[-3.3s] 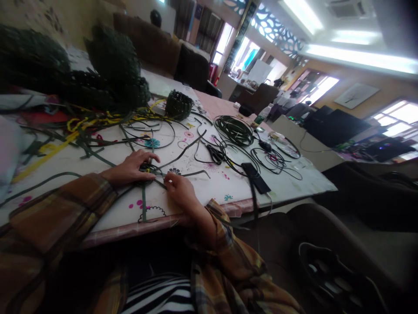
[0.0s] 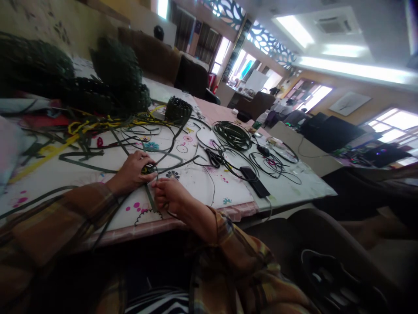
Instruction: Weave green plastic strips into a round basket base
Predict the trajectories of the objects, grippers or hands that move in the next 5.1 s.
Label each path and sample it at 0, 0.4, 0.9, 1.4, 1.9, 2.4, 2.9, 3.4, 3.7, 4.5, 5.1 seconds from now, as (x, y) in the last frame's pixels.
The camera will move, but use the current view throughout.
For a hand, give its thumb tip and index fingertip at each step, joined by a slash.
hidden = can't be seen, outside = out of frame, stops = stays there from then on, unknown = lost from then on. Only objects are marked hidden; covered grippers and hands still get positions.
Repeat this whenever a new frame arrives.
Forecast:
left hand: (155, 173)/(155, 164) (156, 173)/(157, 167) (156, 173)/(156, 168) (157, 175)/(157, 170) (157, 175)/(158, 169) (157, 178)/(160, 167) (155, 178)/(159, 166) (155, 178)/(157, 171) stops
right hand: (153, 186)/(153, 186) (160, 186)/(160, 188) (154, 190)/(153, 192) (161, 190)/(157, 188) (165, 189)/(161, 189) (169, 182)/(163, 176) (171, 177)/(159, 180) (171, 181)/(162, 187) (161, 189)/(157, 190) (147, 200)/(151, 191) (140, 197)/(148, 193)

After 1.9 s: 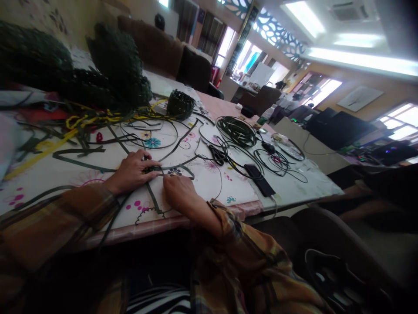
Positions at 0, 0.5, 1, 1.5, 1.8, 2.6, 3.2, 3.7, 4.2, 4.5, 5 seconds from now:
left hand: (159, 172)/(160, 166) (159, 175)/(162, 164) (157, 175)/(161, 163) (157, 175)/(159, 168) (157, 175)/(159, 169) (155, 175)/(159, 168) (153, 177)/(157, 171) (156, 177)/(157, 171) (155, 186)/(161, 173) (158, 187)/(163, 174) (160, 184)/(161, 175)
right hand: (168, 187)/(164, 187) (171, 179)/(165, 173) (174, 175)/(161, 177) (174, 179)/(164, 184) (163, 187)/(159, 187) (149, 198)/(153, 189) (142, 195)/(150, 191) (154, 192)/(155, 189) (163, 190)/(162, 189) (162, 190)/(162, 189) (167, 188)/(166, 188)

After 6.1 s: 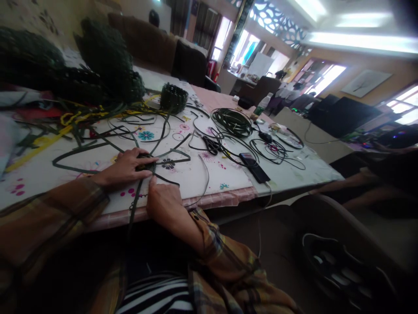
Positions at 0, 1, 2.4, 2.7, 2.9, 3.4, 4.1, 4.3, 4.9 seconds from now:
right hand: (154, 195)/(153, 181) (163, 183)/(162, 184) (142, 186)/(145, 180) (152, 175)/(153, 179) (144, 186)/(144, 177) (153, 182)/(146, 176) (155, 194)/(150, 189) (156, 196)/(148, 191) (151, 193)/(150, 195)

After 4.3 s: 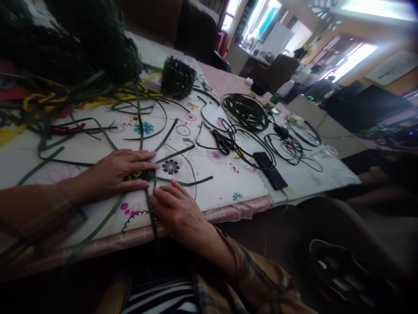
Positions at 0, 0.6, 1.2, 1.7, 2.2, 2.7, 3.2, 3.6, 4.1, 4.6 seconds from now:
right hand: (155, 210)/(146, 204) (149, 209)/(148, 209) (150, 210)/(153, 218) (149, 189)/(151, 196) (155, 192)/(156, 194) (141, 192)/(141, 193) (138, 206)/(142, 194) (115, 277)/(120, 279) (176, 186)/(152, 182) (162, 187)/(143, 185)

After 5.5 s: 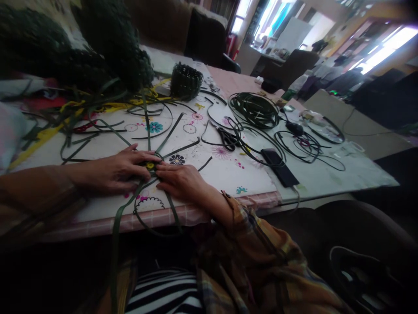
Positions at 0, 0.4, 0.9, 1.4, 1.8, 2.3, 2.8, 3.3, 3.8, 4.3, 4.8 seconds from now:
green and yellow woven basket base with radiating strips: (150, 166) (152, 166) (151, 164) (150, 165) (150, 164) (150, 163) (148, 162) (145, 167) (140, 165) stops
left hand: (138, 184)/(146, 184) (148, 179)/(152, 177) (142, 180)/(149, 178) (141, 174)/(143, 179) (138, 176)/(137, 182) (137, 178)/(137, 184) (136, 180)/(141, 185) (127, 179)/(138, 183) (115, 180)/(113, 186) (109, 156)/(133, 167) (77, 209)/(111, 212)
right hand: (158, 184)/(155, 181) (156, 185)/(155, 179) (152, 176)/(156, 175) (150, 182)/(156, 175) (153, 179)/(154, 177) (146, 196)/(142, 179) (146, 171)/(144, 168) (139, 183)/(134, 162) (137, 183)/(132, 162) (134, 181)/(130, 164) (134, 178)/(130, 163)

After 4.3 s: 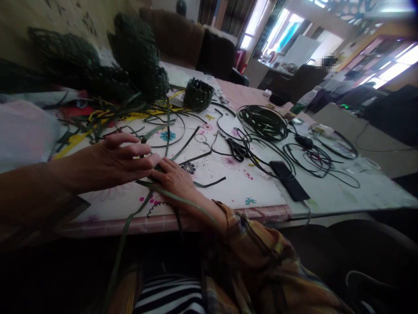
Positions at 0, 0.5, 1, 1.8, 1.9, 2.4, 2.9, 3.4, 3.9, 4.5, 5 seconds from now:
left hand: (131, 161)/(150, 172) (100, 208)/(129, 213) unknown

